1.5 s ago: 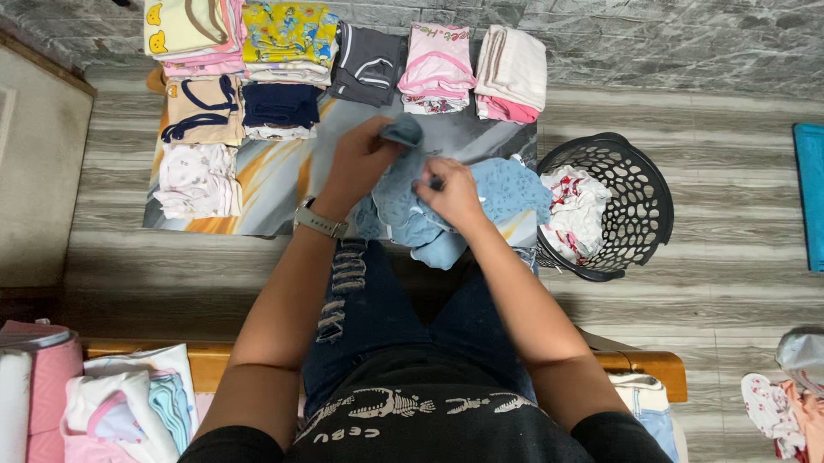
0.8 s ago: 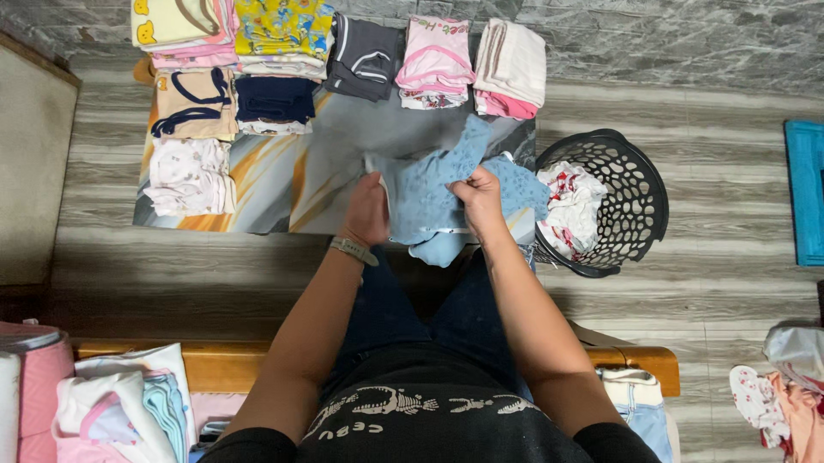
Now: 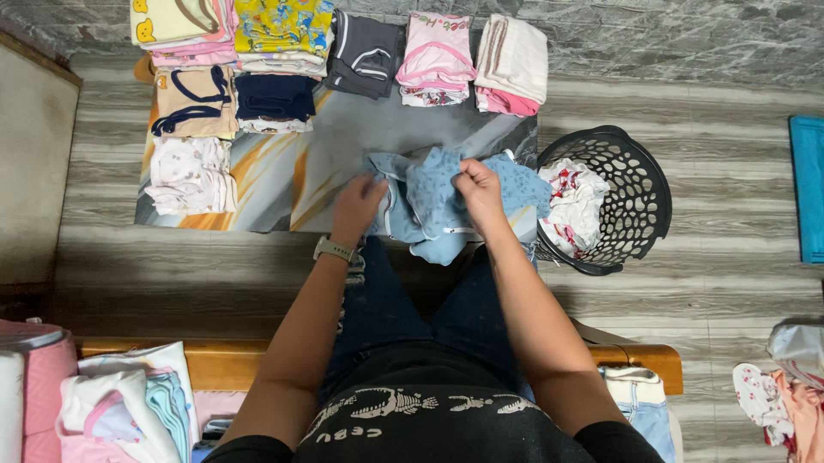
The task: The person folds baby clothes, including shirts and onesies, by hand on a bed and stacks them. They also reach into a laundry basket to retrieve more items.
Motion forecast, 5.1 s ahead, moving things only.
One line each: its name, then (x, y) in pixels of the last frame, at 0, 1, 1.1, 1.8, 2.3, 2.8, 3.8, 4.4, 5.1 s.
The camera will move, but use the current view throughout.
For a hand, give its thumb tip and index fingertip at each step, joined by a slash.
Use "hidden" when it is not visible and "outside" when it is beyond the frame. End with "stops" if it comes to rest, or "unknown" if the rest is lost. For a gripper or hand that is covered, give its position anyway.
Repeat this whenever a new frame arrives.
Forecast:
blue floral baby onesie: (440, 198) (437, 194) (436, 192) (411, 169) (415, 172) (404, 185) (402, 188) (409, 162) (409, 188)
left hand: (385, 187)/(378, 195) (356, 155)/(353, 152) (350, 151)/(348, 150) (286, 130)/(288, 125) (279, 124)/(286, 120) (265, 120)/(271, 117) (287, 147)/(292, 142) (272, 88)/(273, 81) (298, 193)/(301, 183)
right hand: (455, 178)/(451, 176) (533, 193)/(542, 189) (535, 187)/(543, 184) (551, 150)/(560, 153) (579, 142)/(574, 137) (524, 196)/(520, 189) (502, 166)/(502, 164) (543, 115)/(544, 113) (518, 206)/(517, 204)

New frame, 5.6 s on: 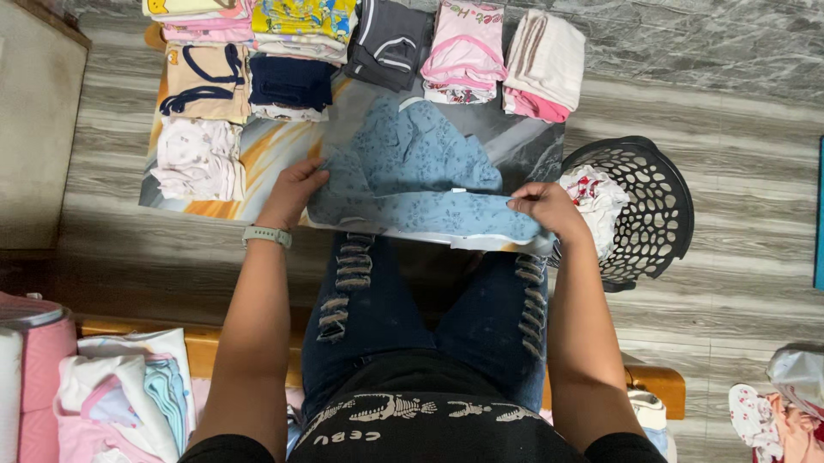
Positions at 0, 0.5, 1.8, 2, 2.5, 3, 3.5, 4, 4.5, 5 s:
blue floral baby onesie: (420, 184) (423, 167) (438, 133) (453, 131) (450, 165) (449, 160) (451, 156) (445, 152) stops
left hand: (326, 175)/(330, 162) (358, 148)/(357, 138) (342, 138)/(331, 136) (347, 172)/(337, 153) (360, 217)/(362, 207) (358, 195)/(365, 186) (359, 190)/(351, 191) (366, 200)/(358, 199) (340, 206)/(342, 212) (343, 174)/(341, 174)
right hand: (513, 206)/(515, 202) (489, 178)/(497, 164) (538, 148)/(551, 143) (546, 173)/(550, 164) (453, 209)/(451, 201) (402, 260)/(395, 258) (391, 213)/(380, 195) (379, 206)/(377, 191) (377, 206)/(377, 192) (372, 210)/(377, 194)

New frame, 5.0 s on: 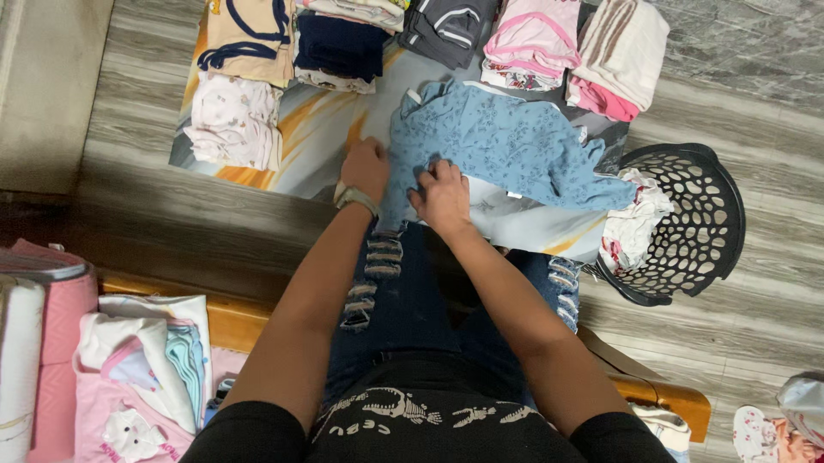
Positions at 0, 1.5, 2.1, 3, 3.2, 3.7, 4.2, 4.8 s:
left hand: (381, 151)/(378, 151) (387, 195)/(377, 175) (412, 203)/(405, 168) (409, 172)/(407, 151) (408, 174)/(408, 155) (419, 166)/(415, 155) (413, 160)/(419, 155) (418, 164)/(412, 157)
right hand: (412, 196)/(420, 180) (401, 214)/(402, 209) (426, 174)/(427, 158) (431, 177)/(431, 161) (425, 174)/(433, 160) (441, 162)/(439, 163) (440, 168)/(444, 158) (430, 174)/(436, 164)

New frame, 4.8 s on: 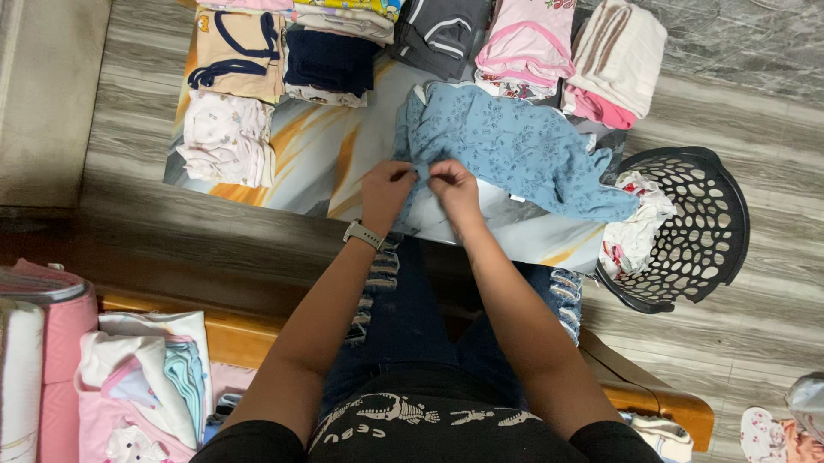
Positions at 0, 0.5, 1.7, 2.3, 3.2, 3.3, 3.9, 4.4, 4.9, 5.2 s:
left hand: (415, 174)/(410, 166) (411, 182)/(410, 172) (409, 193)/(410, 177) (378, 217)/(389, 201) (403, 114)/(400, 116) (387, 109)/(391, 112) (387, 111)/(389, 113) (392, 120)/(379, 99) (382, 199)/(370, 195) (381, 202)/(370, 195)
right hand: (428, 182)/(434, 172) (438, 179)/(435, 173) (433, 194)/(437, 194) (415, 221)/(418, 215) (404, 227)/(406, 217) (407, 224)/(405, 217) (394, 240)/(404, 222) (392, 228)/(395, 230) (391, 231)/(387, 227) (406, 167)/(405, 161)

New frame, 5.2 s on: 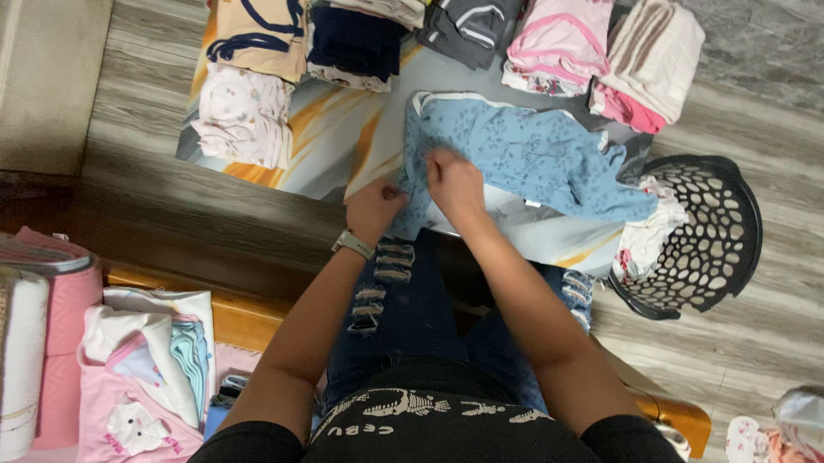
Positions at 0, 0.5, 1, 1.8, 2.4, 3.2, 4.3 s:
left hand: (402, 196)/(391, 188) (405, 206)/(395, 198) (397, 202)/(388, 202) (457, 165)/(468, 152) (459, 164)/(461, 155) (445, 168)/(453, 162) (484, 178)/(478, 131)
right hand: (432, 162)/(431, 156) (402, 170)/(430, 107) (423, 196)/(415, 177) (494, 196)/(497, 198) (570, 190)/(576, 185) (561, 215)/(559, 206) (554, 178)/(607, 164)

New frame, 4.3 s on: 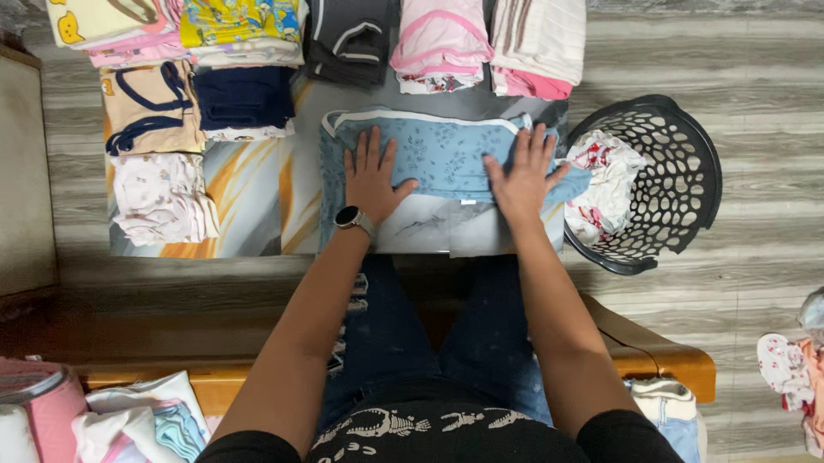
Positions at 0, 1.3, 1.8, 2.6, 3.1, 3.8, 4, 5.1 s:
blue floral baby onesie: (438, 157) (416, 157) (422, 155) stops
left hand: (415, 183)/(393, 139) (488, 192)/(481, 150) (498, 183)/(505, 173) (514, 188)/(524, 177) (532, 163)/(540, 138) (514, 199)/(529, 188) (513, 203)/(527, 186) (545, 220)/(561, 172)
right hand: (483, 163)/(532, 132) (557, 183)/(570, 159) (572, 185)/(579, 189) (561, 212)/(563, 208) (580, 196)/(585, 191) (573, 185)/(578, 190) (561, 196)/(565, 195) (556, 208)/(582, 186)

